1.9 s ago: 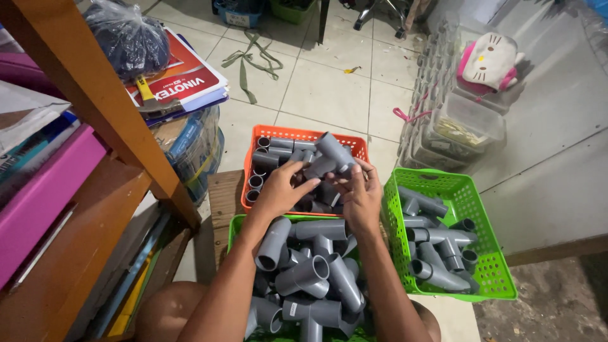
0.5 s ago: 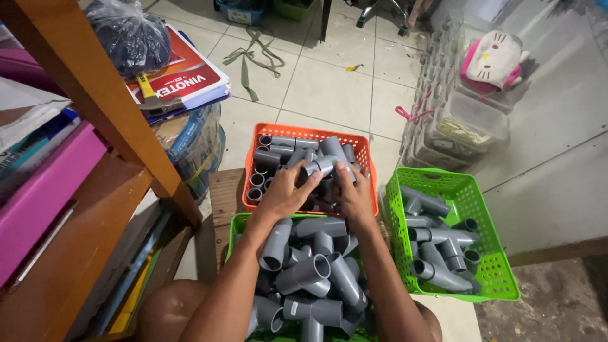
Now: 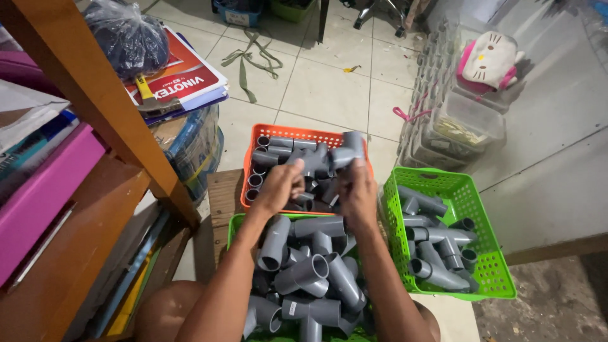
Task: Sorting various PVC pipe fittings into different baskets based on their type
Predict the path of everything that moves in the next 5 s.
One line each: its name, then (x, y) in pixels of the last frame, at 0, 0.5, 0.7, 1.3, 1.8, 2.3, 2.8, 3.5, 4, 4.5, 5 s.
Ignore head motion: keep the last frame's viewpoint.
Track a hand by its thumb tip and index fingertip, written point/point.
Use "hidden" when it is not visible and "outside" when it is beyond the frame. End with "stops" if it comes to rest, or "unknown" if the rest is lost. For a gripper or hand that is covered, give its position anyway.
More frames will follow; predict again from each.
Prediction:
large gray PVC tee: (350, 152) (358, 153) (342, 163) (356, 276) (364, 255) stops
large gray PVC tee: (445, 237) (445, 237) (445, 237) (445, 237) (445, 237) (443, 233) (442, 231) (474, 216) (328, 157) (335, 160) (330, 177)
small gray PVC tee: hidden hidden hidden hidden hidden hidden hidden (494, 206) (325, 142) (325, 143) (299, 158)
left hand: (302, 161)/(295, 184) (302, 162)/(304, 161) (301, 161)/(304, 162) (302, 163)/(302, 166) (301, 167)/(303, 166) (302, 168)/(305, 168) (303, 167)/(303, 166) (303, 166)/(305, 167) (317, 170)/(318, 162) (307, 158)/(301, 141) (293, 149)/(294, 145)
right hand: (362, 156)/(348, 165) (368, 162)/(358, 162) (362, 168)/(351, 161) (371, 307)/(372, 270) (430, 255)/(433, 235) (434, 241)/(426, 224) (443, 246)/(443, 226) (479, 204)/(463, 199) (326, 167)/(336, 147) (343, 170)/(346, 160) (342, 169)/(337, 163)

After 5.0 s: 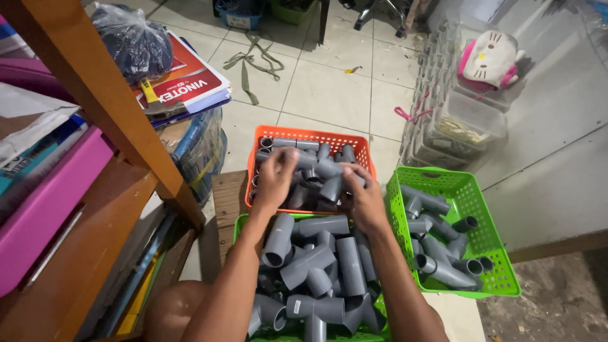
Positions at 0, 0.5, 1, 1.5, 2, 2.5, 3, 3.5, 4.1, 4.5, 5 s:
large gray PVC tee: (333, 179) (346, 162) (291, 332) (265, 310) (274, 306) stops
large gray PVC tee: (445, 271) (445, 271) (445, 271) (445, 271) (445, 271) (445, 271) (454, 274) (483, 231) (356, 155) (355, 161) (321, 167)
small gray PVC tee: (302, 160) (313, 174) (313, 174) (313, 174) (313, 174) (313, 174) (313, 174) (313, 174) hidden hidden hidden
left hand: (296, 151)/(297, 147) (292, 149)/(300, 147) (293, 156)/(302, 157) (294, 157)/(302, 159) (292, 159)/(300, 160) (294, 157)/(300, 156) (295, 158)/(301, 156) (296, 159)/(302, 156) (301, 156)/(306, 158) (304, 156)/(308, 156) (316, 160)/(312, 157)
right hand: (345, 170)/(340, 164) (362, 169)/(357, 156) outside/(288, 328) (279, 319)/(262, 303) (375, 273)/(380, 243) (443, 292)/(442, 259) (428, 275)/(428, 257) (458, 246)/(477, 241) (357, 140)/(351, 135) (336, 154)/(349, 142) (315, 182)/(324, 144)

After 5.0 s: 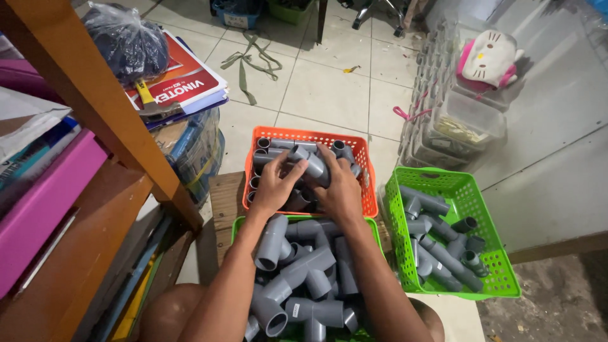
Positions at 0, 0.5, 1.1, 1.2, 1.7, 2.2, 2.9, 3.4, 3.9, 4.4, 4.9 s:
large gray PVC tee: (315, 168) (358, 160) (382, 155) (385, 153) (329, 285) (340, 286) stops
large gray PVC tee: (450, 263) (450, 263) (450, 263) (450, 263) (450, 263) (450, 263) (446, 257) (468, 260) (478, 245) (423, 212) (338, 196)
left hand: (310, 162)/(307, 159) (292, 150)/(298, 150) (288, 150)/(294, 154) (288, 152)/(294, 156) (290, 159)/(293, 158) (289, 158)/(295, 158) (291, 160)/(298, 159) (293, 160)/(299, 159) (292, 160)/(298, 159) (294, 159)/(299, 157) (310, 165)/(317, 160)
right hand: (309, 184)/(319, 146) (342, 160)/(355, 152) (381, 154)/(388, 144) (378, 155)/(393, 135) (332, 308)/(328, 265) (455, 264)/(456, 248) (431, 256)/(433, 242) (464, 258)/(461, 241) (498, 242)/(484, 238) (440, 196)/(416, 183) (336, 191)/(334, 169)

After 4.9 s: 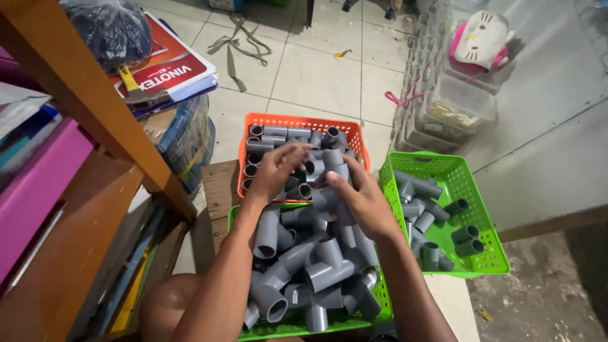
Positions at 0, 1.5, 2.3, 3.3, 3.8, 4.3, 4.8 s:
large gray PVC tee: (333, 181) (299, 290) stops
large gray PVC tee: (416, 186) (416, 186) (416, 186) (416, 186) (416, 186) (421, 181) (443, 172)
small gray PVC tee: hidden (432, 236) (421, 228) (350, 181) (359, 183) stops
short gray PVC pipe piece: hidden hidden hidden hidden hidden (402, 173) (425, 150)
left hand: (303, 151)/(311, 145) (275, 139)/(285, 141) stops
right hand: (330, 176)/(328, 154) (345, 273)/(342, 238) (410, 223)/(408, 201) (360, 185)/(360, 171) (417, 187)/(421, 168) (426, 193)/(430, 178) (446, 193)/(442, 189)

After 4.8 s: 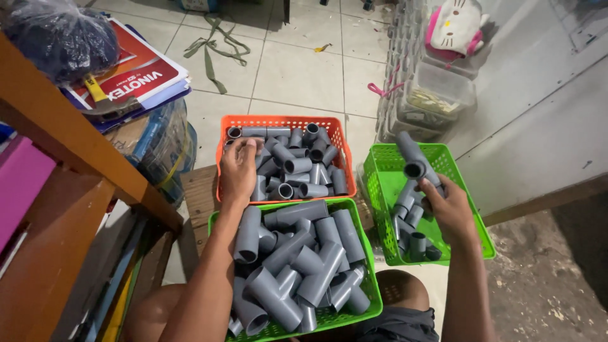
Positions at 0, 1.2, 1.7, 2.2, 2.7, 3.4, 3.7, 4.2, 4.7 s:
large gray PVC tee: (418, 163) (305, 137) (323, 131) (289, 171) (276, 166) (312, 144) (330, 138) (304, 171) (306, 250)
short gray PVC pipe piece: (405, 142) (289, 115) (316, 105) (261, 166) (251, 160) (273, 154) (273, 155) (266, 165) (266, 165)
left hand: (252, 141)/(261, 140) (282, 155)/(279, 148) (280, 152)/(277, 139) (266, 142)/(279, 147) (238, 137)/(255, 152) (255, 139)/(268, 148) (266, 142)/(269, 139) (253, 140)/(261, 140) (252, 142)/(261, 143)
right hand: (428, 183)/(424, 179) (308, 154)/(320, 134) (329, 146)/(337, 137) (313, 151)/(300, 160) (307, 158)/(309, 139) (340, 147)/(327, 145) (354, 142)/(342, 146) (330, 157)/(318, 148) (340, 279)/(337, 246)

